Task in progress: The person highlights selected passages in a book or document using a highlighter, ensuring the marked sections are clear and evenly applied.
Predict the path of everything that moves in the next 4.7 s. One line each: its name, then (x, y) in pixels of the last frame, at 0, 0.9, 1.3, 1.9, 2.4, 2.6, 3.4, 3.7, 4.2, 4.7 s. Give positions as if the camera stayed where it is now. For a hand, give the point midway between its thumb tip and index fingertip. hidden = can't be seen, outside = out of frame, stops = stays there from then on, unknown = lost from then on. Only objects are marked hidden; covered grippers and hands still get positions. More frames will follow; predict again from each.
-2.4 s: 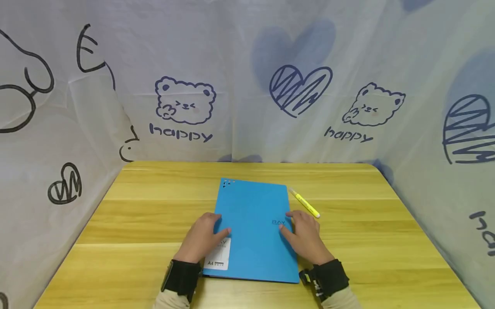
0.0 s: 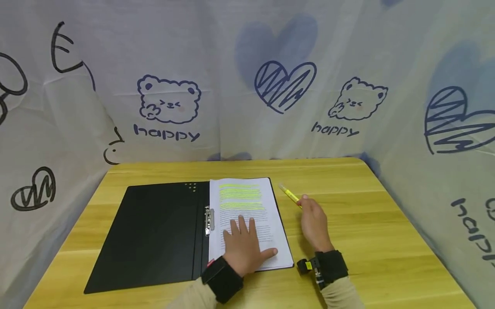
left hand: (259, 231) (233, 231) unknown

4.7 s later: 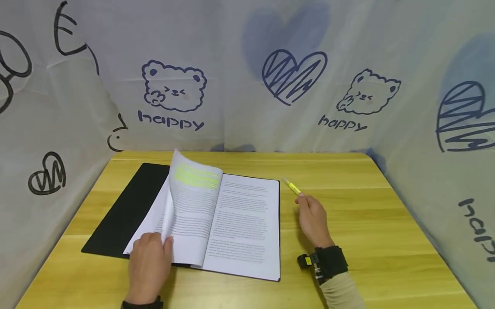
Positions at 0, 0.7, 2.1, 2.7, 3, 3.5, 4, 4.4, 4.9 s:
blue and black folder with printed pages: (196, 218) (194, 217) (208, 216) stops
yellow highlighter: (297, 191) (297, 191) (297, 191) (297, 191) (300, 192) (302, 194) (303, 200) (302, 193) (250, 229)
clear highlighter cap: (286, 180) (286, 180) (286, 180) (286, 180) (289, 178) (291, 179) (295, 184) (283, 188) (226, 236)
left hand: (173, 238) (144, 207) (225, 246) (229, 241) (226, 239) (220, 240) (223, 245) (223, 245) (221, 242)
right hand: (294, 196) (295, 196) (295, 196) (297, 196) (297, 198) (300, 204) (304, 208) (308, 193) (263, 219)

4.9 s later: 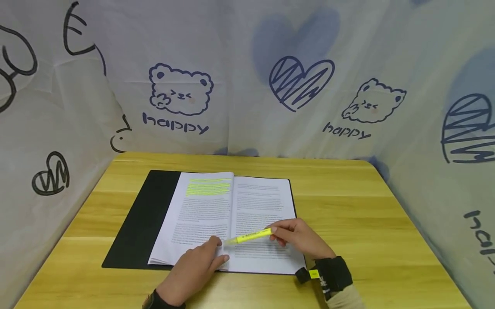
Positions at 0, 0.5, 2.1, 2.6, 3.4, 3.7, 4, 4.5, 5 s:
yellow highlighter: (254, 235) (252, 245) hidden (303, 213) (294, 217) (294, 218) (293, 218) (307, 212) (271, 212)
clear highlighter cap: (230, 242) (227, 249) hidden (236, 277) (245, 288) (248, 292) stops
right hand: (268, 225) (265, 237) unknown

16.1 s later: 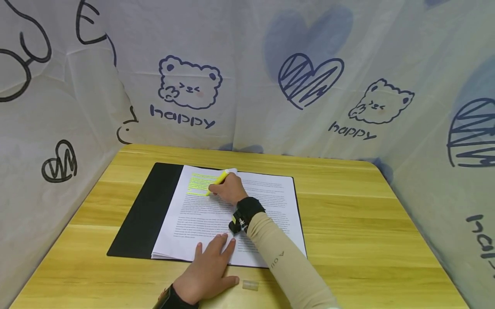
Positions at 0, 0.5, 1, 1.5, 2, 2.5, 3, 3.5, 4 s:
yellow highlighter: (219, 181) (220, 181) (221, 181) (222, 181) (223, 180) (225, 180) (227, 181) stops

